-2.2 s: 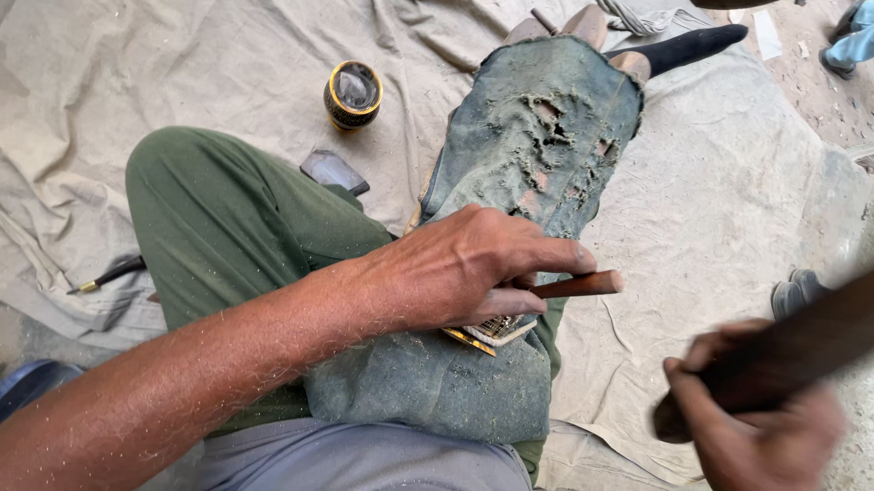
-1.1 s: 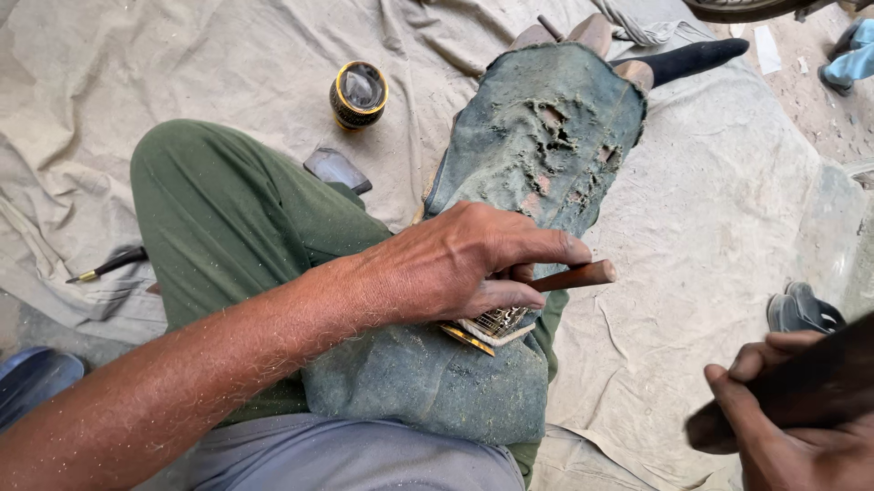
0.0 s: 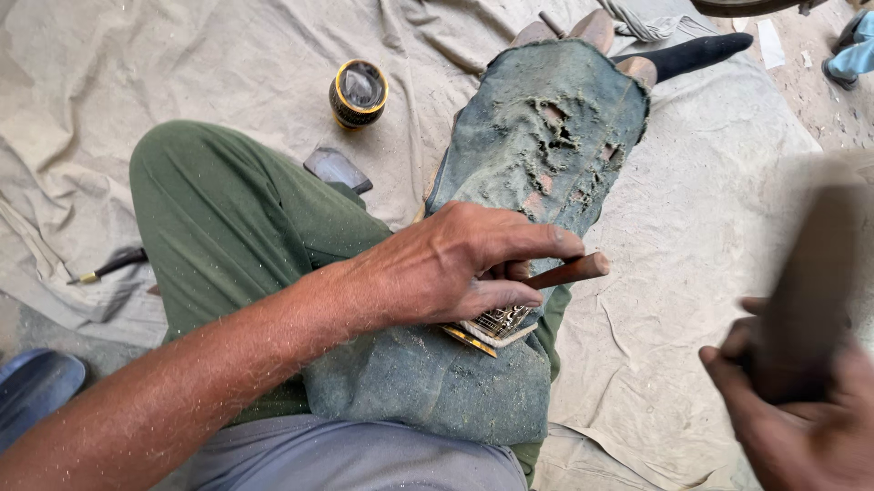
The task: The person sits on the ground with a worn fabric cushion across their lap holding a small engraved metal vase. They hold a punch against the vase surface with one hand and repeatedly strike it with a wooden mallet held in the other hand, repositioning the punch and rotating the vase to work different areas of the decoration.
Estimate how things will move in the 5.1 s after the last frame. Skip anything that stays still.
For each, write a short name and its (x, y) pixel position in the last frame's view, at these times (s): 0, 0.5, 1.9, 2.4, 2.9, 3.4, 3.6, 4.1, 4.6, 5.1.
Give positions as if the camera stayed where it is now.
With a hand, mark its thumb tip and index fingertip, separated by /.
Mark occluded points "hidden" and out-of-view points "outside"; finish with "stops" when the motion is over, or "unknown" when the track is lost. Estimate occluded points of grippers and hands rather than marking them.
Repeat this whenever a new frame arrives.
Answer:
wooden mallet: (813, 286) (826, 333) (811, 367) (772, 326) (829, 429) (721, 388) (584, 330) (598, 326) (709, 444) (760, 458)
wooden-handled punch: (565, 273) (563, 277) (561, 252) (558, 288) (567, 316) (505, 237) (483, 271) (442, 258) (546, 303) (567, 345)
engraved metal vase with flared neck: (497, 321) (497, 321) (497, 321) (497, 321) (497, 321) (497, 321) (496, 297) (491, 292) (482, 335) (482, 335)
left hand: (540, 308)/(589, 246) (541, 310)/(582, 254) (542, 295)/(582, 236) (525, 321)/(573, 274) (528, 342)/(587, 305) (512, 274)/(555, 230) (461, 299)/(493, 259) (430, 286)/(459, 237) (511, 330)/(563, 293) (522, 362)/(570, 338)
right hand: (720, 370)/(754, 313) (712, 376)/(740, 331) (717, 385)/(755, 352) (719, 388)/(748, 362) (723, 400)/(765, 384) (596, 404)/(633, 378) (515, 379)/(535, 335) (508, 392)/(534, 343) (607, 427)/(652, 414) (626, 477)/outside

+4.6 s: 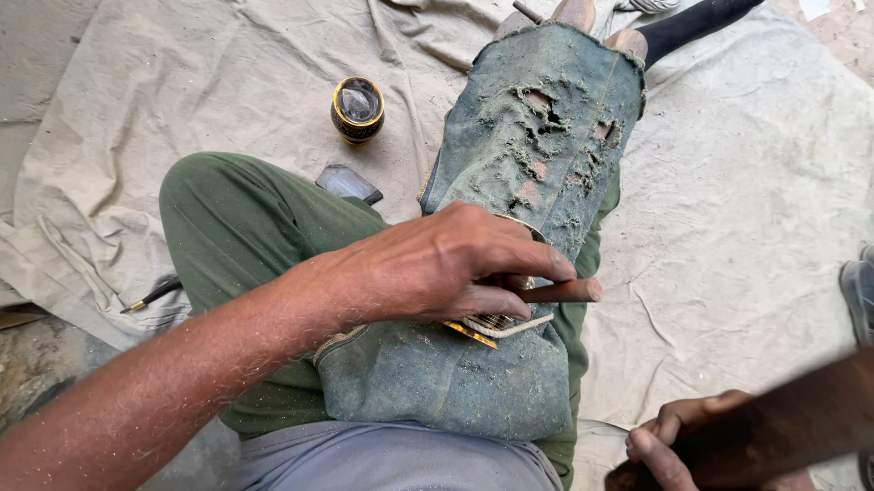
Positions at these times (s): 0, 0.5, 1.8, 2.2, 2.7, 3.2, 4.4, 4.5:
wooden mallet: (772, 434) (846, 449) (695, 392) (702, 395) (850, 447) (732, 413) (692, 392) (683, 392)
wooden-handled punch: (557, 292) (585, 334) (580, 306) (584, 313) (590, 316) (591, 320) (569, 313) (564, 298)
left hand: (524, 323)/(573, 281) (539, 355)/(587, 326) (547, 337)/(603, 292) (545, 339)/(613, 290) (544, 343)/(620, 297) (542, 345)/(613, 304) (535, 341)/(575, 301) (544, 322)/(566, 295)
right hand: (653, 421)/(703, 404) (689, 476)/outside (663, 463)/(694, 429) (667, 448)/(702, 439) (679, 454)/(711, 477) (687, 452)/(717, 446) (627, 444)/(655, 427) (629, 443)/(662, 417)

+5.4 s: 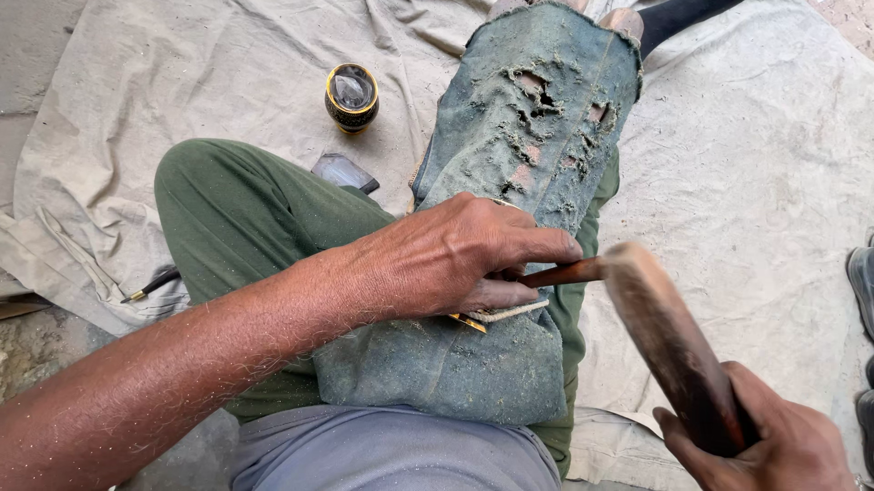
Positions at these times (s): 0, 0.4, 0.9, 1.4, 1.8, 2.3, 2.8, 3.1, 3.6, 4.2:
wooden mallet: (676, 348) (731, 346) (730, 363) (794, 378) (809, 428) (762, 344) (704, 302) (660, 317) (679, 343) (668, 371)
wooden-handled punch: (563, 274) (570, 277) (572, 282) (575, 285) (585, 254) (533, 201) (562, 235) (573, 266) (581, 277) (590, 293)
left hand: (534, 303)/(565, 264) (535, 308)/(577, 261) (535, 316)/(593, 261) (532, 317)/(589, 264) (566, 294)/(628, 249) (523, 254)/(547, 180) (535, 277)/(592, 218) (545, 295)/(603, 252) (534, 302)/(603, 264) (538, 323)/(617, 287)
right hand: (660, 417)/(685, 387) (656, 413)/(685, 396) (668, 431)/(700, 408) (656, 433)/(687, 413) (685, 425)/(704, 398) (657, 367)/(684, 350) (629, 362)/(654, 329) (628, 382)/(645, 355) (658, 396)/(679, 383) (638, 414)/(656, 400)

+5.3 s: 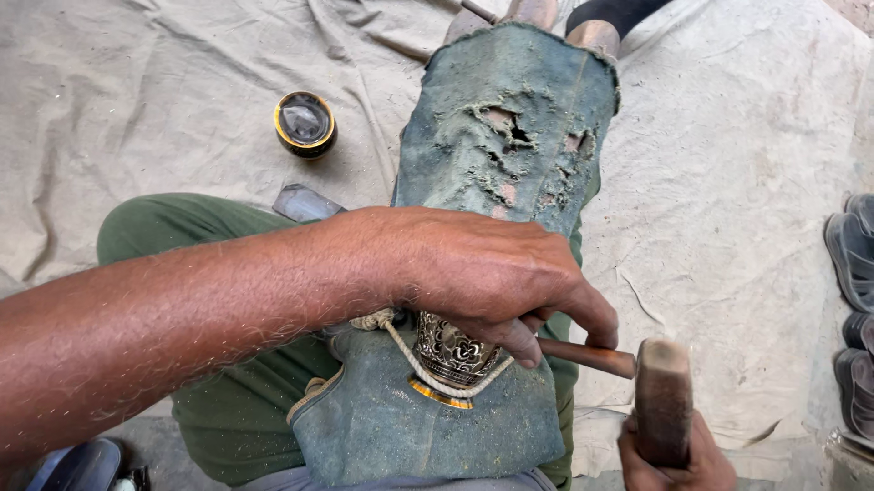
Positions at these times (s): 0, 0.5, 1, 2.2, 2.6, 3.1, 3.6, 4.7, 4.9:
wooden mallet: (664, 402) (736, 449) (738, 470) (682, 411) (614, 367) (678, 278) (622, 215) (596, 187) (634, 147)
wooden-handled punch: (587, 356) (587, 364) (586, 371) (557, 347) (574, 326) (451, 272) (434, 255) (435, 264) (433, 257)
left hand: (522, 379)/(618, 350) (525, 384)/(620, 362) (521, 386)/(607, 367) (504, 368)/(580, 339) (549, 367)/(625, 325) (479, 300)/(457, 251) (466, 282)/(440, 239) (462, 286)/(435, 246) (458, 284)/(434, 239)
right hand: (624, 432)/(638, 417) (615, 416)/(630, 430) (616, 430)/(633, 444) (566, 403)/(593, 399) (556, 393)/(576, 377) (607, 344)/(627, 316) (695, 289)/(714, 236) (676, 278)/(688, 231) (677, 283)/(684, 231)

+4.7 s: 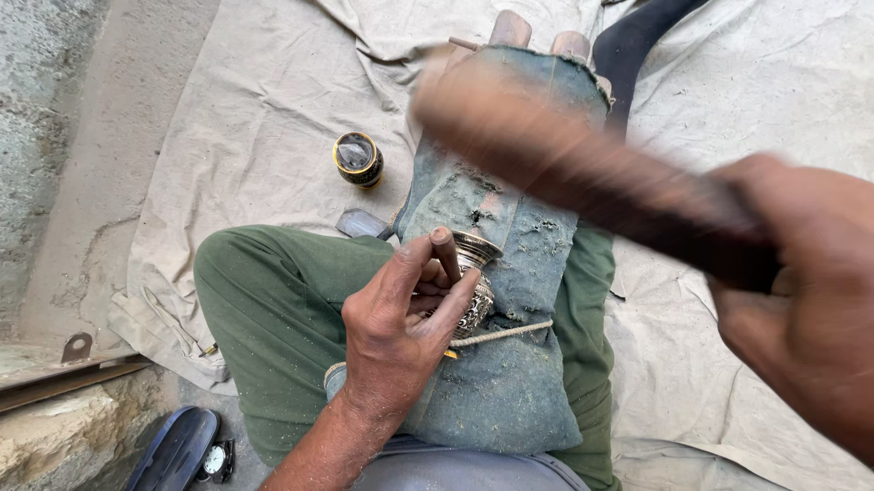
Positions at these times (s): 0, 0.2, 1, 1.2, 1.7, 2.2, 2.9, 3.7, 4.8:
wooden mallet: (601, 177) (632, 133) (583, 217) (591, 160) (578, 226) (565, 195) (622, 336) (735, 346) (671, 346)
wooden-handled punch: (447, 256) (446, 251) (452, 252) (454, 253) (456, 261) (455, 256) (270, 286) (507, 258) (430, 273)
left hand: (475, 278)/(443, 238) (473, 277)/(444, 233) (475, 279)/(452, 230) (473, 277)/(452, 228) (475, 278)/(455, 238) (475, 278)/(455, 225) (278, 304)/(267, 270) (496, 309)/(508, 237) (451, 308)/(436, 247)
right hand: (704, 261)/(706, 208) (706, 266)/(702, 208) (699, 284)/(686, 222) (688, 262)/(682, 208) (695, 260)/(682, 229) (688, 257)/(668, 198) (574, 368)/(588, 338) (641, 378)/(677, 346) (619, 365)/(638, 342)

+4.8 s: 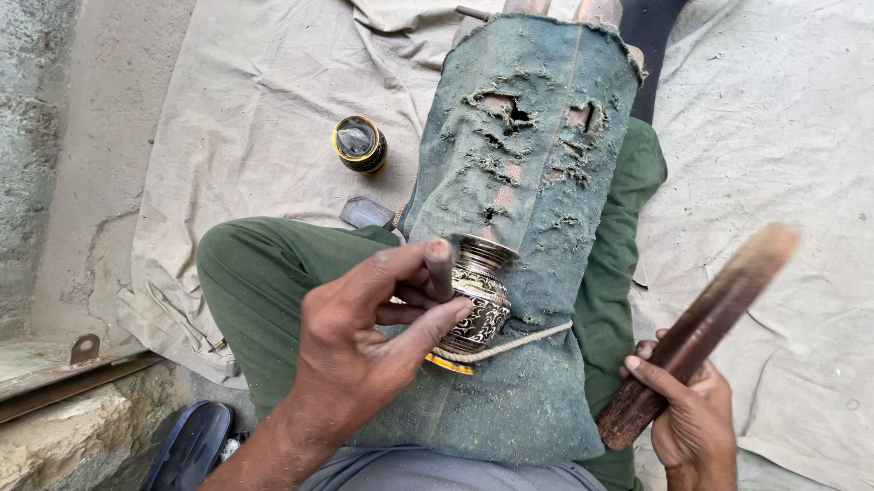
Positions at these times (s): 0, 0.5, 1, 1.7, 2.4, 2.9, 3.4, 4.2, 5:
wooden mallet: (696, 334) (774, 269) (693, 215) (675, 196) (846, 185) (568, 233) (603, 145) (529, 228) (579, 169)
wooden-handled punch: (440, 273) (482, 272) (504, 258) (498, 258) (498, 261) (486, 265) (485, 259) (481, 270) (488, 264)
left hand: (463, 310)/(445, 245) (496, 304)/(490, 256) (497, 299)/(502, 232) (495, 295)/(495, 232) (493, 295)/(497, 236) (490, 290)/(485, 237) (493, 293)/(491, 238) (490, 288)/(481, 245) (492, 292)/(490, 238)
right hand: (639, 354)/(660, 329) (657, 381)/(687, 341) (711, 340)/(727, 286) (694, 314)/(717, 254) (691, 294)/(734, 252) (698, 324)/(691, 269) (651, 276)/(669, 218) (656, 306)/(658, 244) (644, 296)/(673, 234)

